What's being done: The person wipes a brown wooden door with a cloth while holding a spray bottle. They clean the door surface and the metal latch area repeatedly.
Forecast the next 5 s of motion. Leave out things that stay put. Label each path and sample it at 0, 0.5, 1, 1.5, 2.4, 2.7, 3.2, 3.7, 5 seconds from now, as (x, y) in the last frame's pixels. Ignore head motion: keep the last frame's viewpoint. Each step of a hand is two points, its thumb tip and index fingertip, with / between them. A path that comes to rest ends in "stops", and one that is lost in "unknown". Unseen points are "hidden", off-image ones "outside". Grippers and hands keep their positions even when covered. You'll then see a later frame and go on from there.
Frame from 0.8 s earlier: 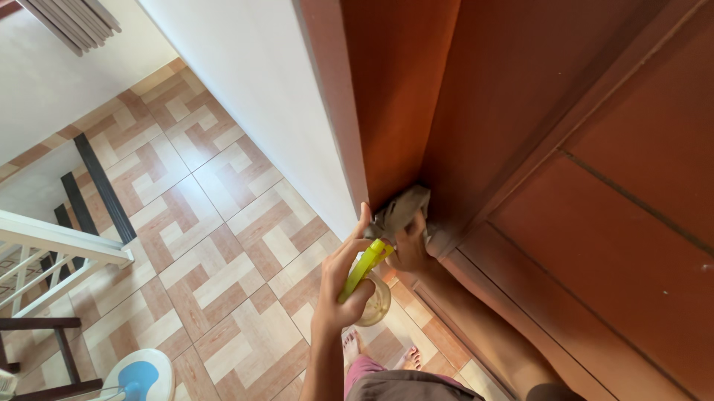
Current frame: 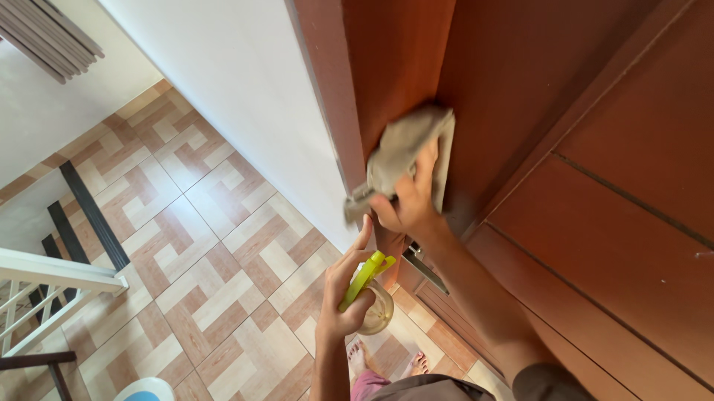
gray-beige cleaning cloth: (406, 156) (409, 216) (438, 139) (423, 211) (476, 93) (436, 154) (405, 220) (469, 111) (447, 220)
clear spray bottle with yellow-green nozzle: (370, 296) (359, 289) (356, 284) (350, 279) (352, 284) (352, 281) (356, 281) (366, 285) (394, 269)
left hand: (362, 299)/(377, 264) (352, 292)/(368, 259) (353, 286)/(366, 249) (346, 280)/(361, 248) (347, 289)/(365, 256) (346, 285)/(365, 251) (349, 285)/(372, 253) (359, 291)/(380, 258) (391, 260)/(419, 229)
right hand: (372, 195)/(382, 163) (381, 247)/(388, 218) (387, 152)/(390, 152) (398, 215)/(388, 205) (394, 132)/(416, 95) (394, 170)/(388, 157) (380, 232)/(383, 226) (424, 152)/(422, 151) (398, 236)/(408, 226)

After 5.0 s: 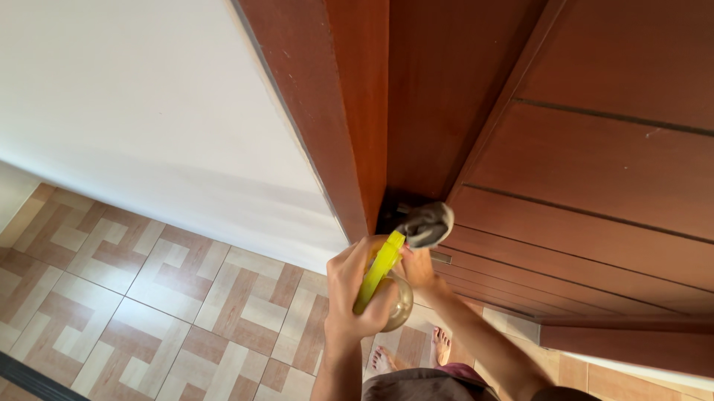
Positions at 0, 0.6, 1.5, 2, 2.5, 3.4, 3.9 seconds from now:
gray-beige cleaning cloth: (424, 223) (485, 77) (429, 206) (473, 52) (420, 166) (493, 128) (448, 200)
left hand: (379, 282)/(394, 243) (382, 303)/(393, 269) (385, 293)/(397, 261) (389, 304)/(396, 267) (389, 296)/(394, 260) (393, 293)/(397, 260) (395, 292)/(396, 260)
right hand: (386, 255)/(391, 242) (409, 130)/(435, 78) (388, 251)/(409, 206) (417, 127)/(427, 62) (386, 194)/(389, 162) (413, 165)/(455, 125) (399, 213)/(423, 190)

